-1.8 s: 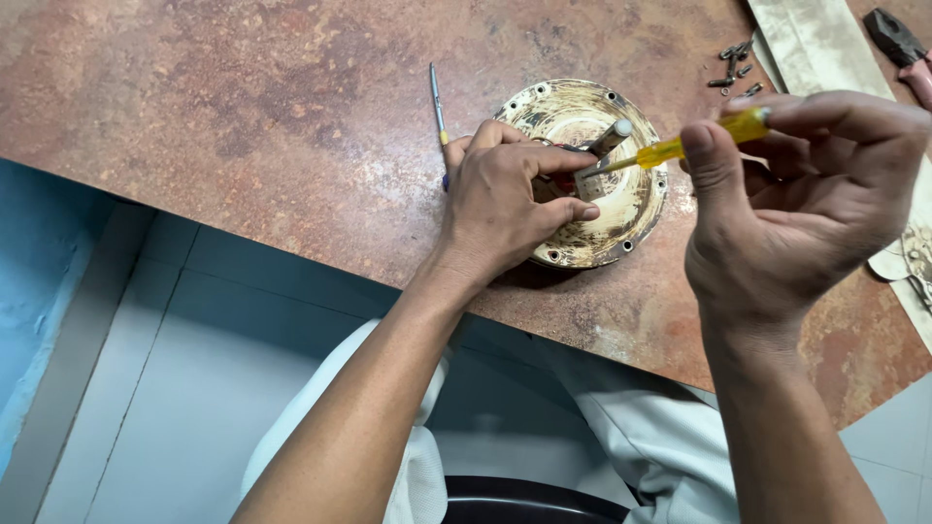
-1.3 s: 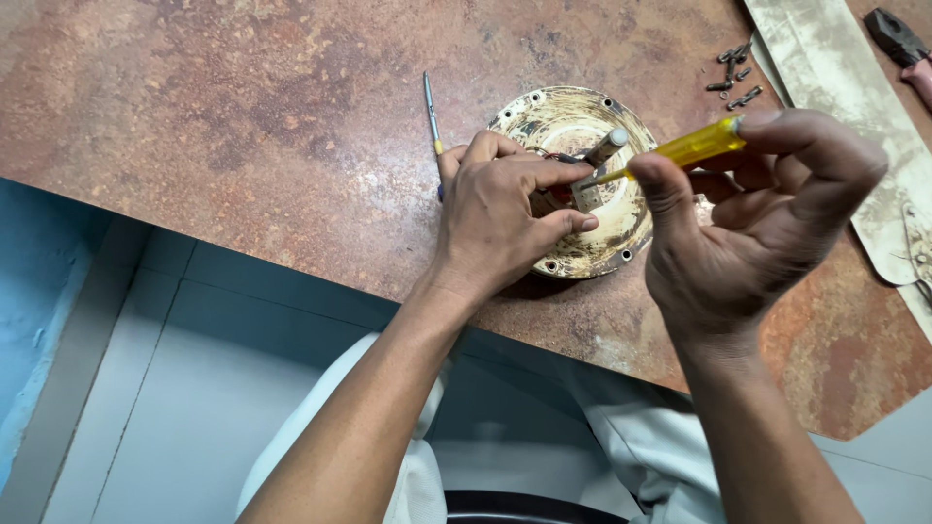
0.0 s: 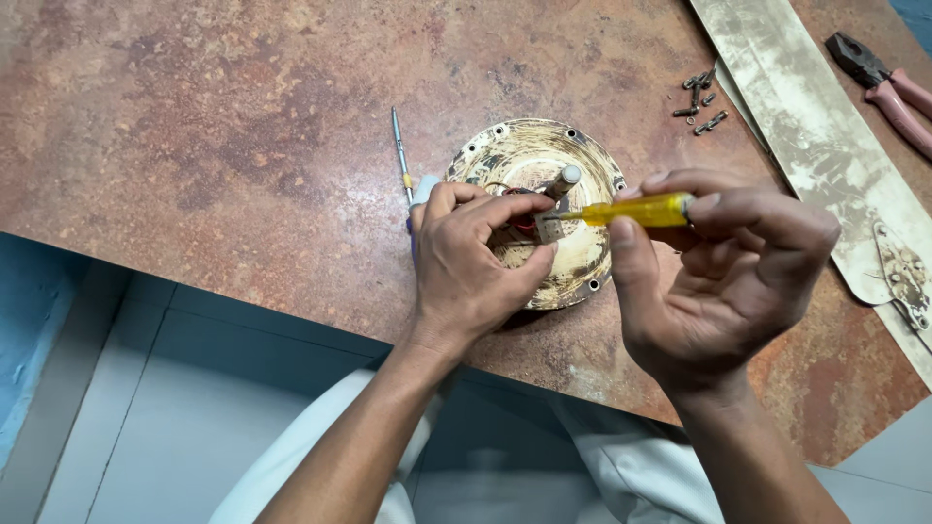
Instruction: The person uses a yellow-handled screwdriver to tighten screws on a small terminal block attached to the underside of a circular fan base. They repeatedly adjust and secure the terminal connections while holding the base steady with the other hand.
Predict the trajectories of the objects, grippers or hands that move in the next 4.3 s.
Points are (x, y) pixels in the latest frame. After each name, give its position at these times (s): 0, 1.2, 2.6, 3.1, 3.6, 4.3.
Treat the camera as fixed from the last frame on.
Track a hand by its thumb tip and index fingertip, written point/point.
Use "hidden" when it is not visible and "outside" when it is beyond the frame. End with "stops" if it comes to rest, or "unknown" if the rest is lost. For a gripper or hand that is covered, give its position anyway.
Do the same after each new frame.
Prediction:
yellow-handled screwdriver: (623, 213) (632, 203) (638, 203) (638, 200) (682, 224) (605, 249)
right hand: (623, 222)/(724, 217) (643, 208)/(738, 203) (640, 217)/(737, 205) (649, 210)/(737, 198) (714, 183)/(715, 165) (554, 230)/(561, 212)

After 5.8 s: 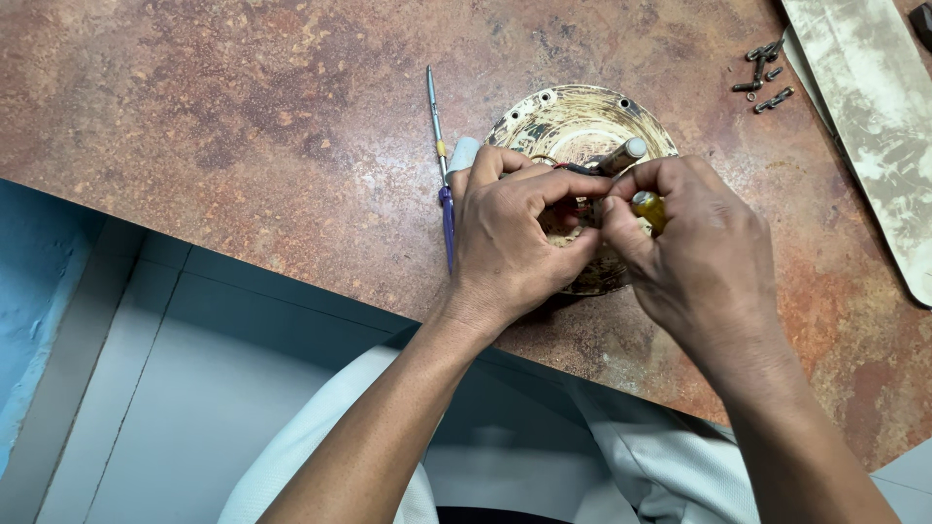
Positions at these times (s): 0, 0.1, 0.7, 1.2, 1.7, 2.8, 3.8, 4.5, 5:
yellow-handled screwdriver: (650, 211) (656, 211) (793, 204) (778, 213) (689, 237) (690, 226) (688, 219) (677, 217) (668, 222)
small beige terminal block: (594, 211) (595, 210) (603, 204) (600, 202) (605, 206) (621, 203) (620, 192) (608, 198) (598, 199)
left hand: (607, 224)/(602, 190) (606, 224)/(604, 188) (596, 226)/(603, 183) (596, 226)/(600, 183) (612, 236)/(599, 183) (525, 198)/(548, 141) (534, 173)/(523, 157) (592, 226)/(595, 171) (593, 221)/(587, 186)
right hand: (606, 205)/(633, 204) (609, 206)/(630, 206) (751, 189)/(760, 219) (732, 218)/(746, 231) (620, 242)/(630, 203) (624, 227)/(638, 184) (628, 217)/(642, 177) (612, 221)/(631, 175) (625, 217)/(625, 178)

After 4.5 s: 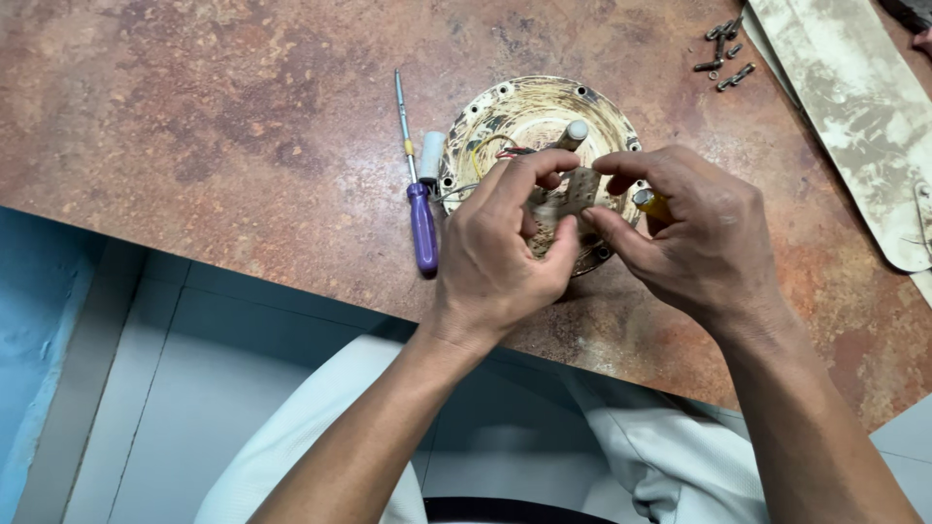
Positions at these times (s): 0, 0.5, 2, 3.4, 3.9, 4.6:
yellow-handled screwdriver: (651, 205) (643, 211) (697, 176) (682, 178) (694, 175) (676, 179)
left hand: (567, 220)/(565, 165) (569, 214)/(559, 180) (577, 223)/(549, 185) (581, 227)/(567, 181) stops
right hand: (588, 213)/(602, 166) (601, 209)/(599, 169) (675, 177)/(734, 127) (659, 188)/(750, 85) (684, 180)/(751, 139) (662, 178)/(722, 149)

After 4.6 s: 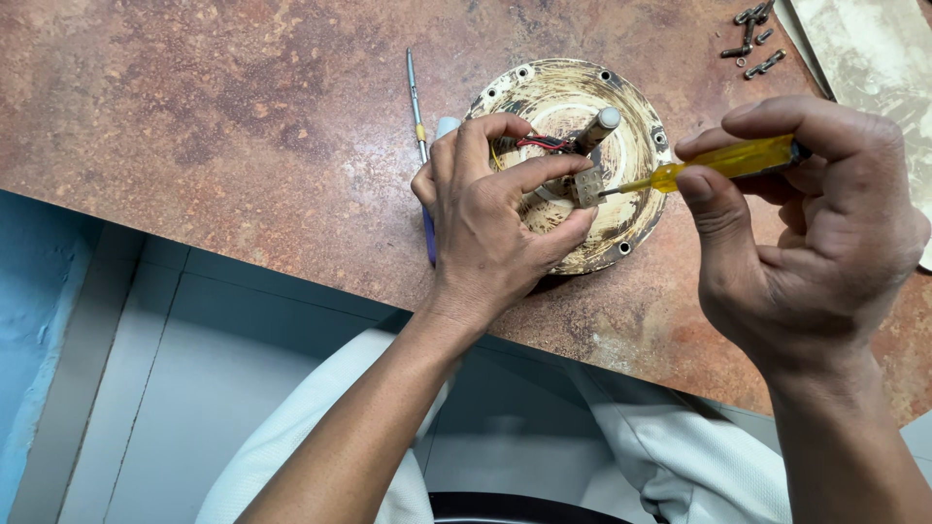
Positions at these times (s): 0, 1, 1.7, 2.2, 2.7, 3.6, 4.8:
yellow-handled screwdriver: (702, 169) (695, 175) (715, 183) (698, 190) (697, 188) (700, 173) (718, 169)
right hand: (686, 168)/(755, 136) (722, 171)/(787, 140) (732, 188)/(820, 160) (714, 204)/(802, 173) (722, 205)/(802, 177) (695, 165)/(773, 158) (716, 152)/(779, 133)

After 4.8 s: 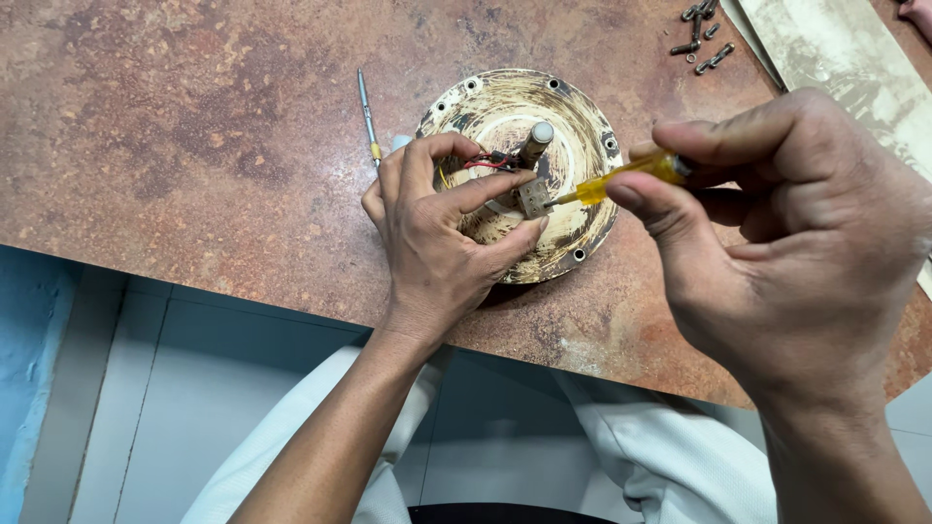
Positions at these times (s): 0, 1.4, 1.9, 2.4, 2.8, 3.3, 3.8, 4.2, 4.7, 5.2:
yellow-handled screwdriver: (619, 182) (618, 191) (613, 192) (593, 205) (589, 201) (601, 191) (606, 203) (704, 180) (617, 208) (611, 187)
left hand: (540, 232)/(521, 185) (534, 228)/(518, 186) (534, 228)/(518, 186) (537, 229)/(518, 184) (535, 232)/(517, 188) (533, 223)/(517, 181) (543, 241)/(523, 193) (546, 238)/(526, 189) (560, 241)/(507, 210) (530, 221)/(514, 191)
right hand: (614, 165)/(672, 142) (634, 183)/(693, 154) (624, 182)/(679, 158) (593, 223)/(630, 182) (604, 202)/(623, 177) (588, 201)/(637, 149) (587, 203)/(634, 159) (692, 174)/(708, 145) (570, 207)/(574, 225) (570, 182)/(571, 183)

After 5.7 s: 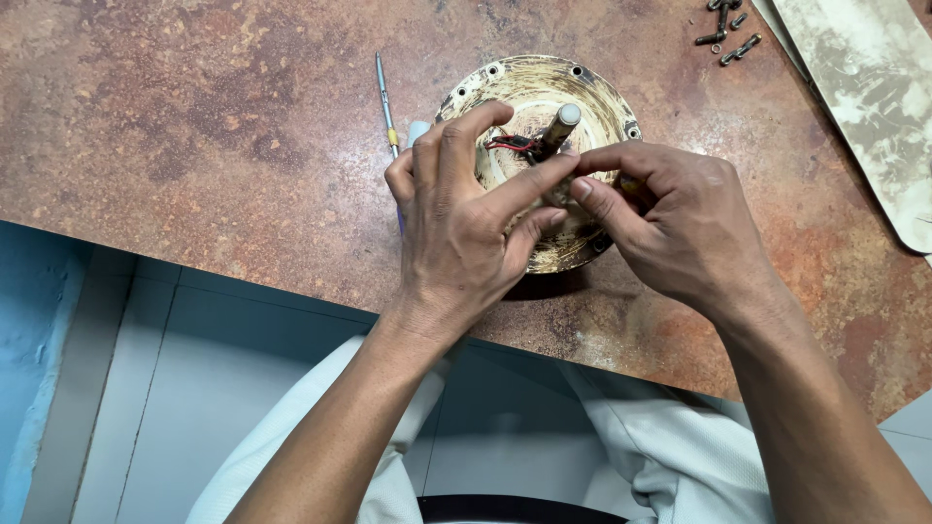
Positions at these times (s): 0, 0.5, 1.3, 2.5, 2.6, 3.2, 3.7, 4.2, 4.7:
yellow-handled screwdriver: (629, 185) (653, 190) (648, 210) (639, 204) (643, 197) (647, 206) (635, 211) (632, 210) (642, 200)
small beige terminal block: (562, 191) (546, 182) (541, 182) (541, 186) (544, 180) (544, 185) (546, 186) (544, 187) (550, 181)
tiny metal terminal insert: hidden (566, 212) (570, 201) (563, 195) (563, 189) (563, 197) hidden hidden hidden
left hand: (567, 222)/(569, 172) (560, 217)/(528, 166) (555, 216)/(524, 178) (557, 222)/(534, 174) (556, 222)/(539, 168) (560, 220)/(537, 174) (557, 218)/(532, 172) (549, 212)/(527, 173) (560, 213)/(539, 169)
right hand: (587, 189)/(585, 174) (595, 210)/(608, 198) (590, 209)/(589, 199) (580, 196)/(580, 191) (582, 195)/(582, 187) (587, 197)/(585, 191) (577, 198)/(576, 195) (575, 208)/(568, 196) (589, 206)/(573, 198)

